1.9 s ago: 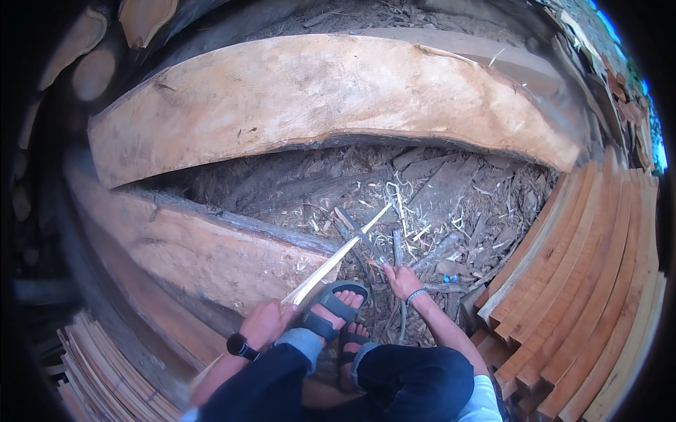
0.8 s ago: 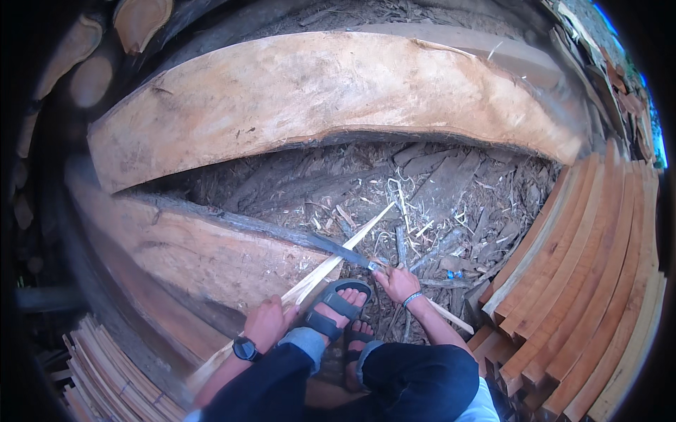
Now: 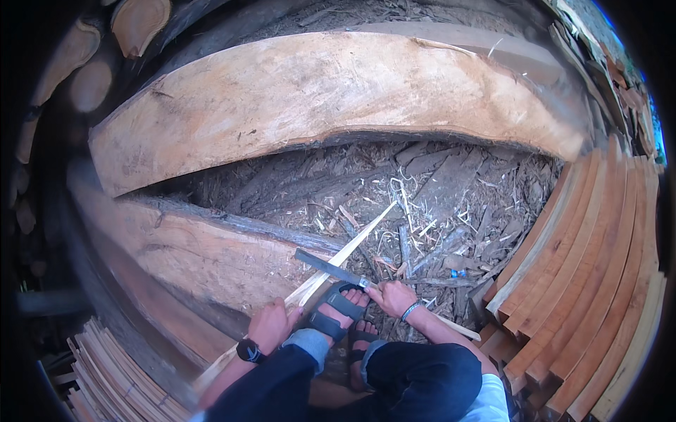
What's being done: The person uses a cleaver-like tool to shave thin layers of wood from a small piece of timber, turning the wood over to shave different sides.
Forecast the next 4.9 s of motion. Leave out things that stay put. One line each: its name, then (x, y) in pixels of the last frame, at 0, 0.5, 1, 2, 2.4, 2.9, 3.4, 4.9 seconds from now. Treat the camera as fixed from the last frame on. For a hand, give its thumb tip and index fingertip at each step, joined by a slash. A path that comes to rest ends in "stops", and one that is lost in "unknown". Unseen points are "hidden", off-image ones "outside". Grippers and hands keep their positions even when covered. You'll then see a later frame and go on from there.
serrated cleaver-like tool with wooden handle: (363, 283) (385, 261) (373, 269) (385, 261) (371, 274) (399, 251) (386, 255) (382, 254)
left hand: (299, 310)/(279, 313) (300, 310)/(278, 308) (300, 308)/(279, 306) (300, 306)/(279, 304) (300, 304)/(280, 303) (303, 304)/(282, 300) (300, 306)/(278, 303) (303, 300)/(282, 298)
right hand: (370, 286)/(385, 293) (385, 267)/(396, 278) (377, 274)/(392, 281) (380, 273)/(393, 280) (376, 276)/(390, 284) (396, 256)/(405, 268) (389, 260)/(398, 270) (377, 268)/(388, 275)

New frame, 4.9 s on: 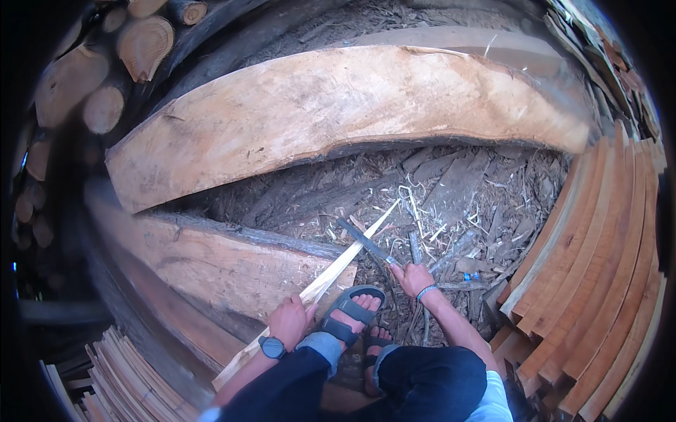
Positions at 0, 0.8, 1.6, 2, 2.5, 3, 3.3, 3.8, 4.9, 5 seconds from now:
tapered pale wooden stick: (316, 289) (322, 278) (321, 280) (321, 280) (325, 282) (325, 280) (324, 282) (325, 282) (233, 57) (231, 48)
serrated cleaver-like tool with wooden handle: (391, 262) (386, 267) (386, 264) (369, 282) (375, 277) (396, 257) (396, 256) (397, 256) (493, 159) (517, 140)
left hand: (315, 308)/(295, 306) (328, 293)/(308, 286) (325, 297)/(307, 290) (326, 295)/(308, 290) (329, 295)/(311, 291) (328, 296)/(310, 291) (327, 296)/(310, 292) (327, 298)/(310, 294) (214, 74)/(274, 81) (206, 56)/(269, 65)
right hand: (386, 275)/(398, 281) (383, 279)/(398, 287) (391, 268)/(405, 278) (377, 282)/(393, 289) (376, 284)/(391, 291) (389, 271)/(403, 279) (392, 266)/(406, 277) (405, 258)/(417, 269) (499, 173)/(483, 198) (518, 156)/(496, 180)

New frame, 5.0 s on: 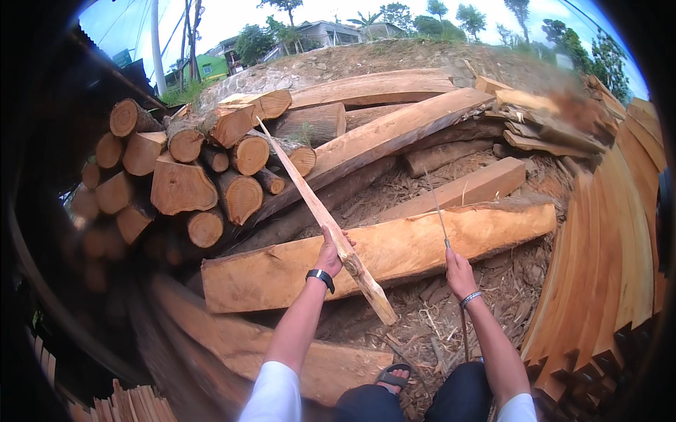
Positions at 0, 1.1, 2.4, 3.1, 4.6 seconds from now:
tapered pale wooden stick: (328, 225) (382, 332) (357, 327) (341, 320) (341, 323)
serrated cleaver-like tool with wooden handle: (448, 245) (460, 304) (445, 297) (405, 317) (416, 308)
left hand: (320, 227)/(343, 235) (371, 331)/(368, 344) (348, 343)/(328, 328) (334, 337)/(313, 331) (332, 341)/(313, 336)
right hand: (447, 251)/(448, 267) (446, 306)/(453, 307) (433, 303)/(430, 301) (407, 321)/(419, 325) (414, 312)/(426, 319)

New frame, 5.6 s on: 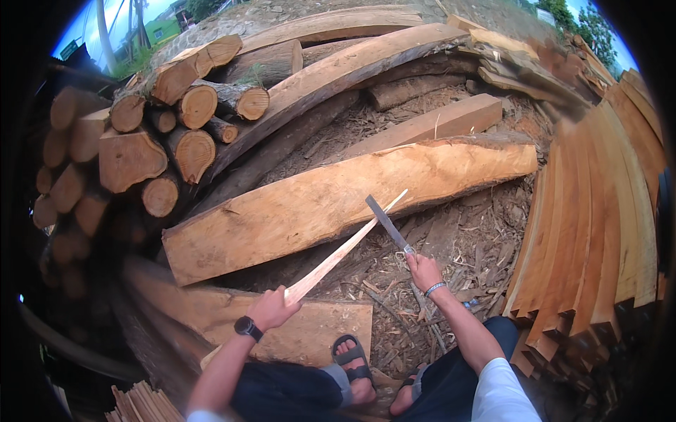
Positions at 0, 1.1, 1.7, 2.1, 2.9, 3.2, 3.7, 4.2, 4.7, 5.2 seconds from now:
serrated cleaver-like tool with wooden handle: (408, 250) (397, 252) (407, 243) (396, 253) (394, 255) (390, 256) (394, 255) (404, 247) (408, 244) (386, 259)
left hand: (298, 305)/(277, 300) (294, 302)/(273, 293) (287, 296)/(267, 286) (282, 301)/(264, 291) stops

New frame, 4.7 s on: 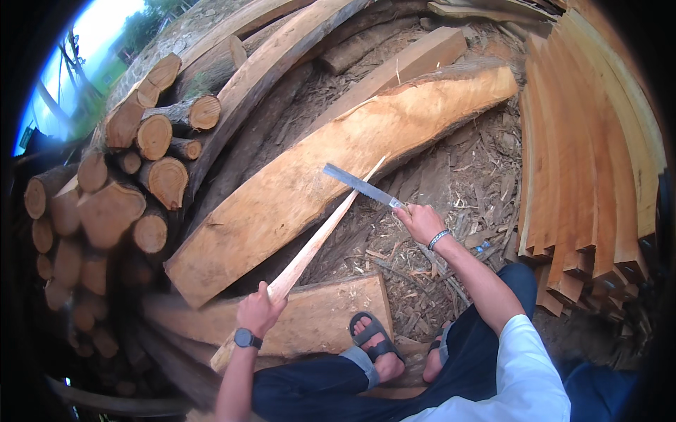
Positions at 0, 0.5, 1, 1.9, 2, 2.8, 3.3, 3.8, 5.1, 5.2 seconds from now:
tapered pale wooden stick: (299, 264) (298, 268) (294, 262) (295, 269) (295, 270) (294, 271) (295, 274) (296, 275) (326, 276) (326, 276)
serrated cleaver-like tool with wooden handle: (396, 204) (377, 226) (382, 220) (388, 216) (370, 239) (390, 215) (383, 223) (392, 216) (411, 199) (410, 199)
left hand: (285, 299)/(265, 294) (285, 299)/(265, 295) (284, 296)/(264, 292) (286, 295)/(265, 291) (286, 297)/(265, 293) (287, 296)/(265, 292) (287, 299)/(265, 294) (287, 300)/(265, 295) (312, 308)/(294, 293) (312, 307)/(293, 296)
right hand: (392, 213)/(406, 223) (383, 225)/(401, 233) (379, 229)/(398, 234) (382, 228)/(400, 235) (374, 240)/(394, 245) (387, 226)/(404, 231) (388, 224)/(405, 233) (390, 222)/(406, 233) (387, 216)/(396, 223) (389, 214)/(396, 224)

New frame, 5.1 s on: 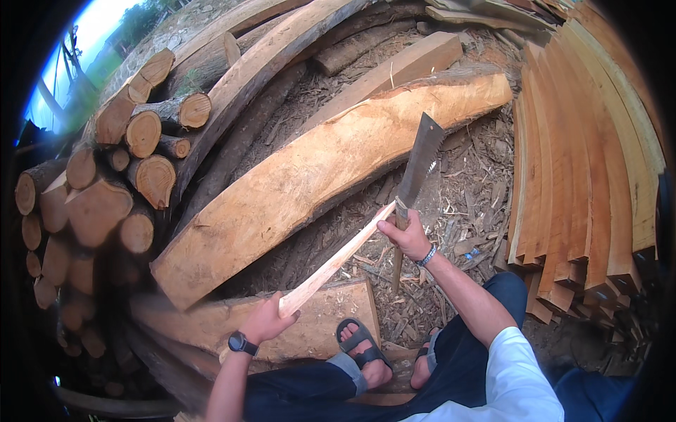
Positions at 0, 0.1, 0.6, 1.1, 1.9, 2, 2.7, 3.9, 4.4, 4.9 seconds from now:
tapered pale wooden stick: (314, 283) (313, 283) (320, 282) (318, 285) (322, 283) (322, 283) (317, 275) (288, 258) (291, 259) (292, 262)
serrated cleaver-like tool with wooden handle: (402, 206) (402, 206) (409, 201) (405, 204) (424, 188) (424, 188) (425, 189) (442, 180) (438, 179) (436, 182)
left hand: (299, 314)/(281, 299) (298, 313)/(279, 301) (299, 318)/(286, 305) (291, 326)/(285, 326) (293, 326)/(288, 320) (293, 325)/(288, 320) (285, 312)/(273, 300) (271, 313)/(266, 312) stops
right hand: (377, 223)/(386, 230) (379, 221)/(386, 231) (388, 212)/(386, 221) (382, 223)/(381, 221) (399, 205)/(397, 205) (399, 204)/(397, 205) (399, 204)/(398, 203) (439, 199)/(431, 205) (454, 181)/(421, 199) (449, 190)/(418, 198)

